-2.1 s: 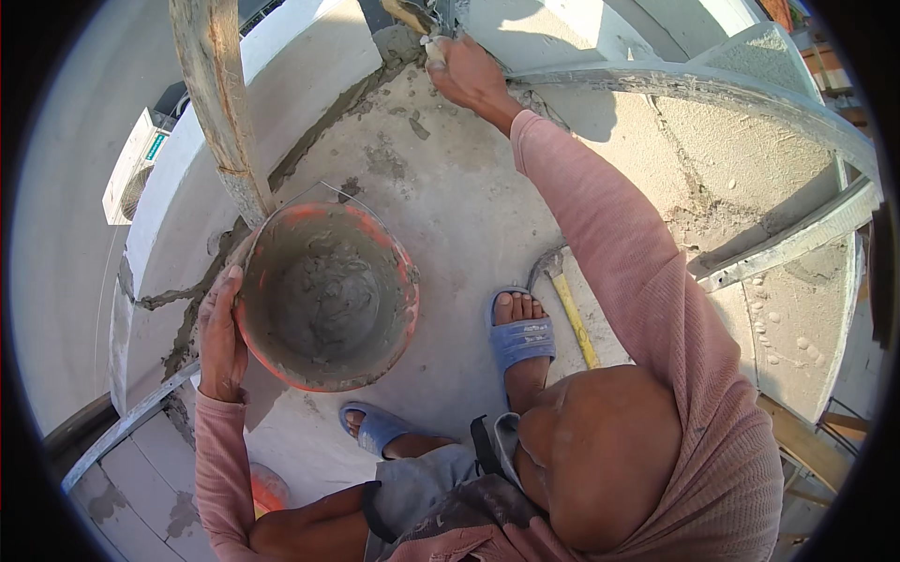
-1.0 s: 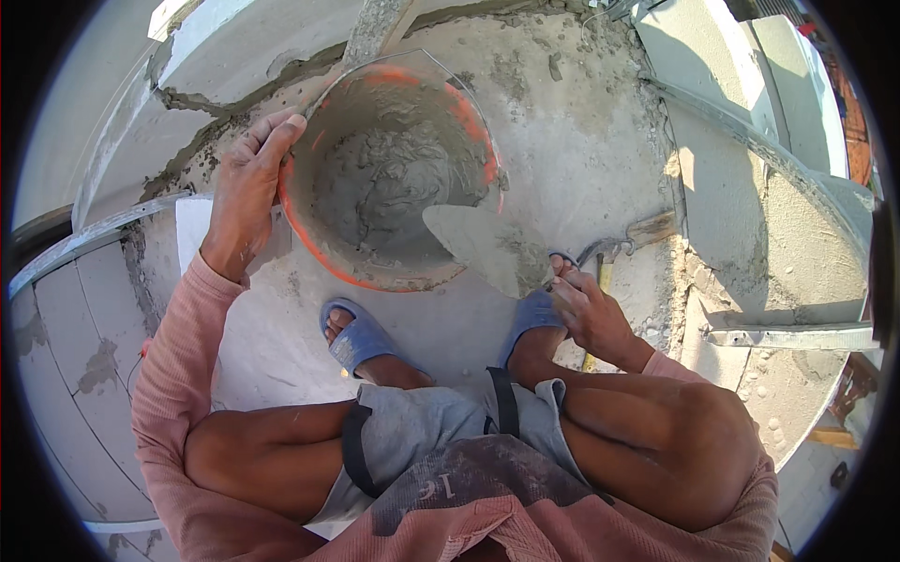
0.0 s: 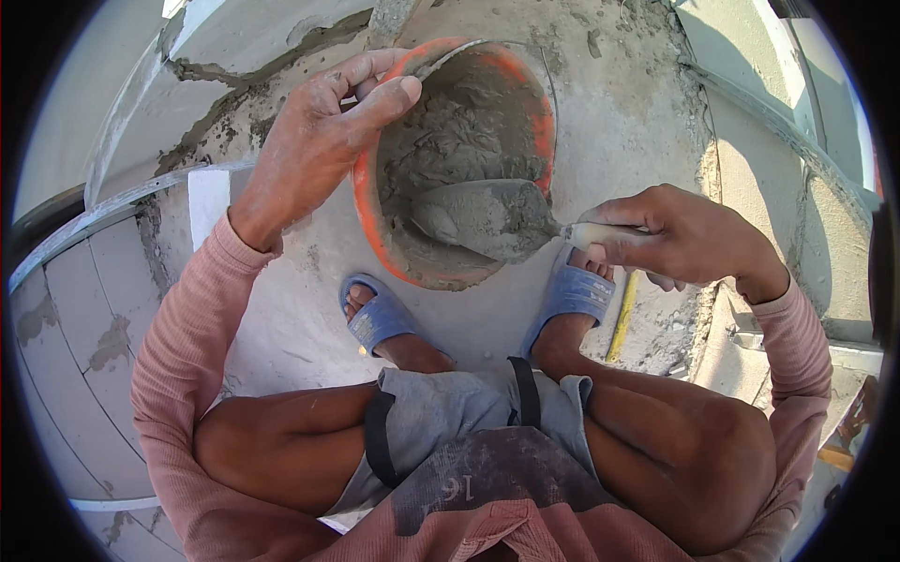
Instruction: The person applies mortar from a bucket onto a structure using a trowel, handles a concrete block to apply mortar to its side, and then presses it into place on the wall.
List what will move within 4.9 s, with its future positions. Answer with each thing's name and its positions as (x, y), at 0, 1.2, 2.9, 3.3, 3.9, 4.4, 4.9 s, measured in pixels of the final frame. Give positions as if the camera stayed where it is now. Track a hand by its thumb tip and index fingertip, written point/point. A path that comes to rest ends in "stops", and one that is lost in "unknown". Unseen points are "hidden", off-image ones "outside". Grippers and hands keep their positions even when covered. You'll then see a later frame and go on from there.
pointed trowel with wooden handle: (534, 228) (578, 175) outside outside (661, 27) (621, 162) (528, 198)
orange bucket of mortar: (453, 166) (418, 158) (417, 160) (419, 158) (409, 156) (384, 160) (404, 178)
left hand: (414, 82)/(414, 69) (328, 74)/(346, 64) (330, 80)/(343, 69) (328, 76)/(345, 63) (320, 79)/(335, 68) (314, 92)/(326, 82) (351, 137)/(334, 97)
right hand: (604, 251)/(618, 257) (648, 230)/(617, 206) (644, 13)/(658, 4) (638, 14)/(652, 6) (661, 54)/(649, 39) (669, 235)/(637, 198) (595, 245)/(560, 216)

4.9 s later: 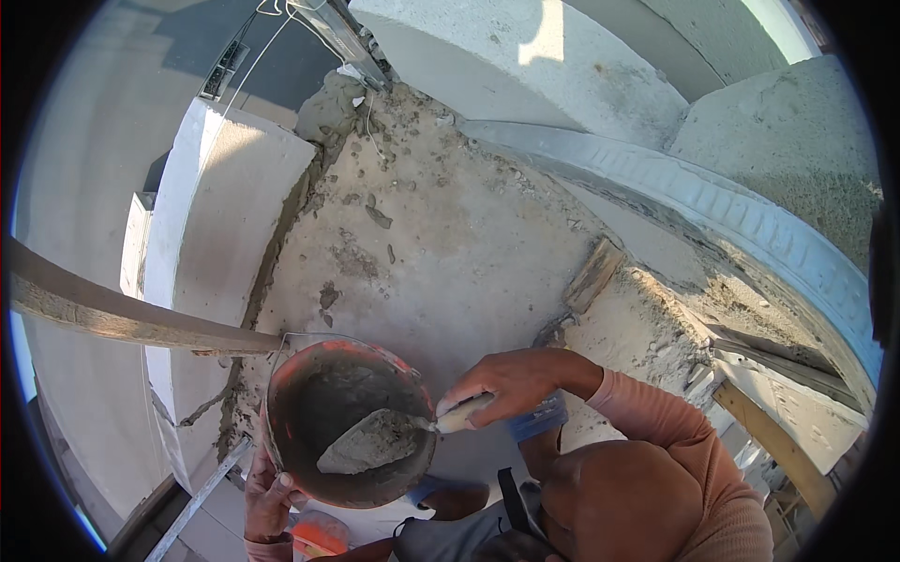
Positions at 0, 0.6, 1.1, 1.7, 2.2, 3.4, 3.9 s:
pointed trowel with wooden handle: (401, 430) (396, 401) (372, 405) (393, 447) (380, 442) (338, 428) (299, 471)
orange bucket of mortar: (349, 424) (356, 418) (357, 429) (355, 432) (325, 441) stops
small white concrete block: (257, 507) (257, 507) (257, 507) (257, 507) (257, 507) (268, 516) (238, 541)
left hand: (288, 470)/(270, 425) (296, 462)/(281, 410) (299, 474)/(285, 413) (295, 476)/(283, 417) (251, 475)/(259, 448) (260, 546)/(265, 519) (240, 535)/(241, 510)
right hand: (475, 421)/(443, 408) (460, 414)/(441, 390) (427, 424)/(417, 398) (433, 451)/(424, 432) (429, 455)/(415, 428) (386, 452)/(376, 423) (348, 473)/(312, 475)

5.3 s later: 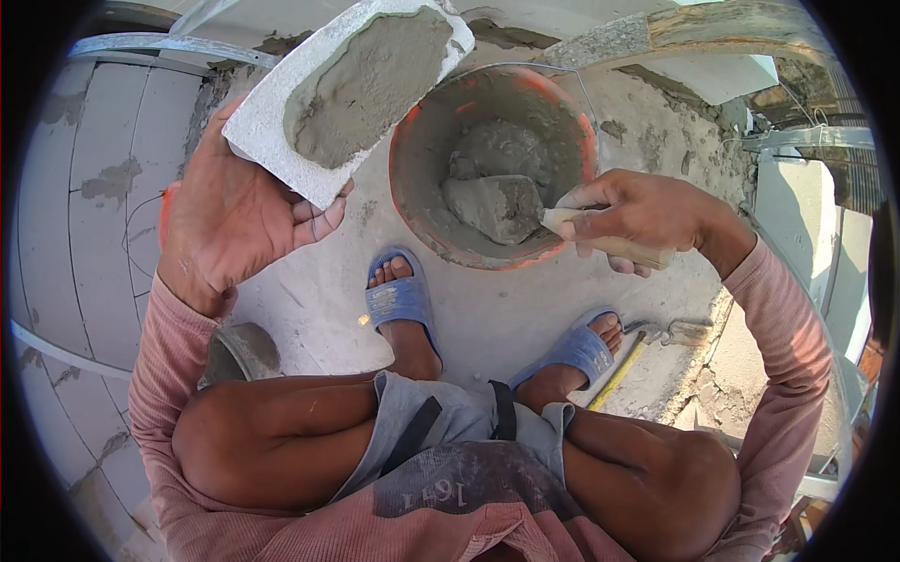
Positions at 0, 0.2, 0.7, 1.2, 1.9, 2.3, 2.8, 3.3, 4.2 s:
pointed trowel with wooden handle: (534, 215) (535, 224) (550, 108) (628, 113) (489, 296) (563, 268) (650, 148) stops
small white concrete block: (349, 96) (349, 88) (387, 76) (383, 38) (445, 24) (249, 35) hidden hidden (797, 73)
left hand: (253, 93)/(334, 93) (259, 97)/(338, 100) (274, 106)/(370, 107) (279, 86)/(387, 88) (311, 77)/(410, 91) (128, 88)/(228, 112) unknown
right hand: (572, 231)/(569, 236) (613, 250)/(580, 243) (580, 229)/(603, 172) (621, 264)/(644, 204) (580, 362)/(553, 328) (590, 319)/(573, 308) (612, 358)/(550, 317) (601, 170)/(539, 193) (538, 137)/(493, 142)

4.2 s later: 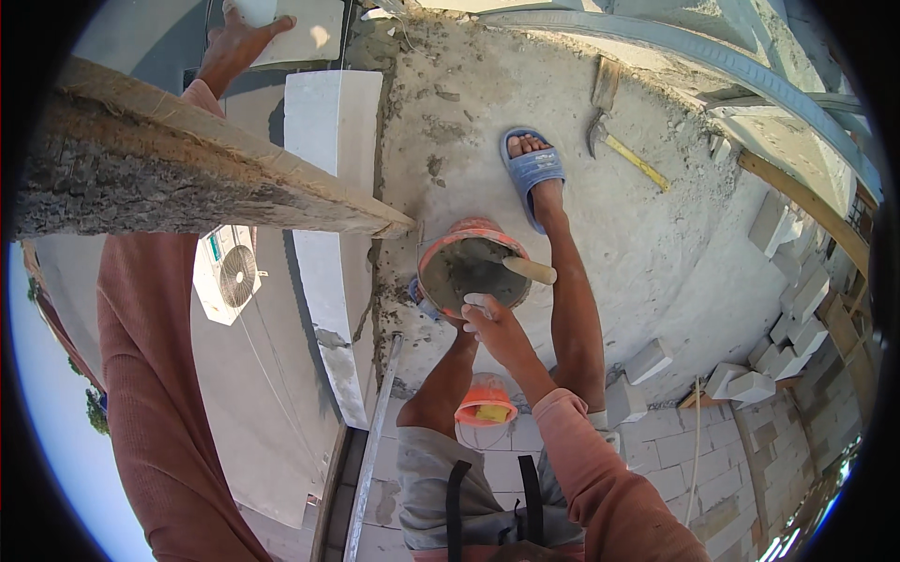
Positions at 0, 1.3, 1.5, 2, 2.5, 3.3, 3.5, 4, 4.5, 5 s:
small white concrete block: (288, 25) (339, 35) (332, 43) (348, 59) (332, 54) (335, 55) (333, 54) (335, 53) stops
left hand: (286, 18)/(226, 2) (344, 30)/(285, 6) (327, 38)/(279, 1) (344, 32)/outside (307, 47)/(297, 41) (302, 53)/(293, 49) (302, 53)/(294, 48) (304, 54)/(297, 49) stops
right hand: (467, 303)/(466, 301) (468, 290)/(466, 287) (428, 160)/(428, 156) (367, 48)/(376, 47) stops

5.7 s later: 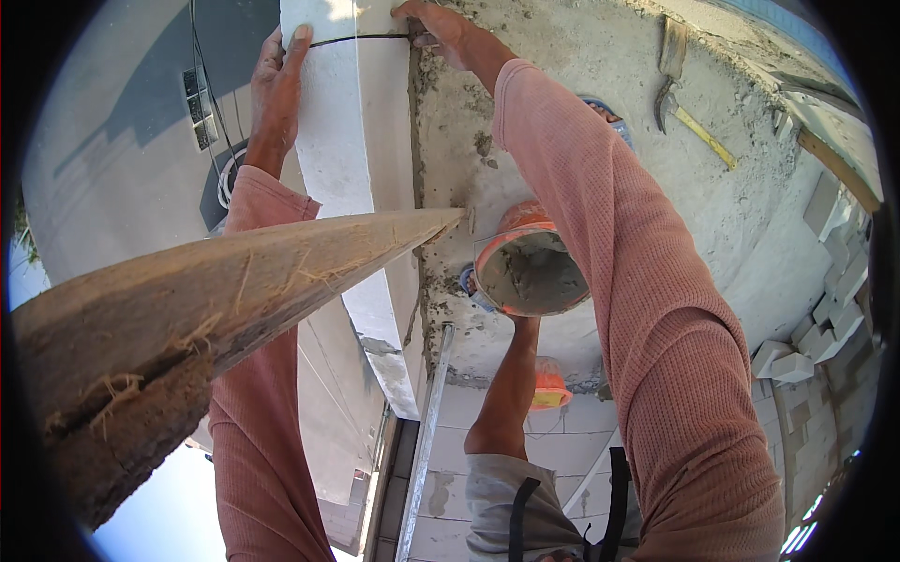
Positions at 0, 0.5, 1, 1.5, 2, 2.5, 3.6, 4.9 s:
small white concrete block: (345, 18) (336, 22) outside (279, 22) (282, 13) (285, 25) (310, 31) (328, 33)
left hand: (303, 27)/(291, 21) (297, 25)/(286, 15) (280, 24)/(290, 6) (335, 18)/(300, 3) (332, 14)/outside (324, 26)/(322, 21) (326, 26)/(321, 25) (302, 29)/(308, 20)
right hand: (386, 5)/(384, 12) (381, 19)/(380, 24) (510, 115)/(511, 110) outside/(426, 3) outside outside unknown

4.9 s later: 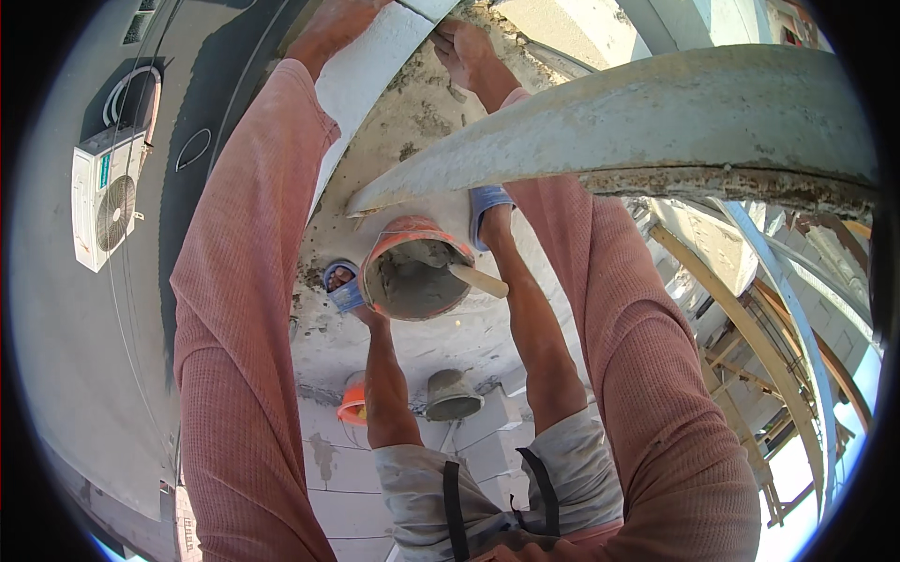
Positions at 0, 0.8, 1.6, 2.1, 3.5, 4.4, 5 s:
pointed trowel with wooden handle: (449, 266) (449, 266) (449, 266) (449, 266) (463, 329) (518, 368) (495, 376)
left hand: outside outside outside outside (426, 430)/(396, 417) (418, 420)/(397, 411) (416, 421)/(396, 412)
right hand: (447, 17)/(431, 10) (448, 9)/(430, 7) (449, 8)/(429, 5) (458, 48)/(451, 43) (493, 318)/(502, 295) (543, 353)/(540, 329) (517, 339)/(526, 327)

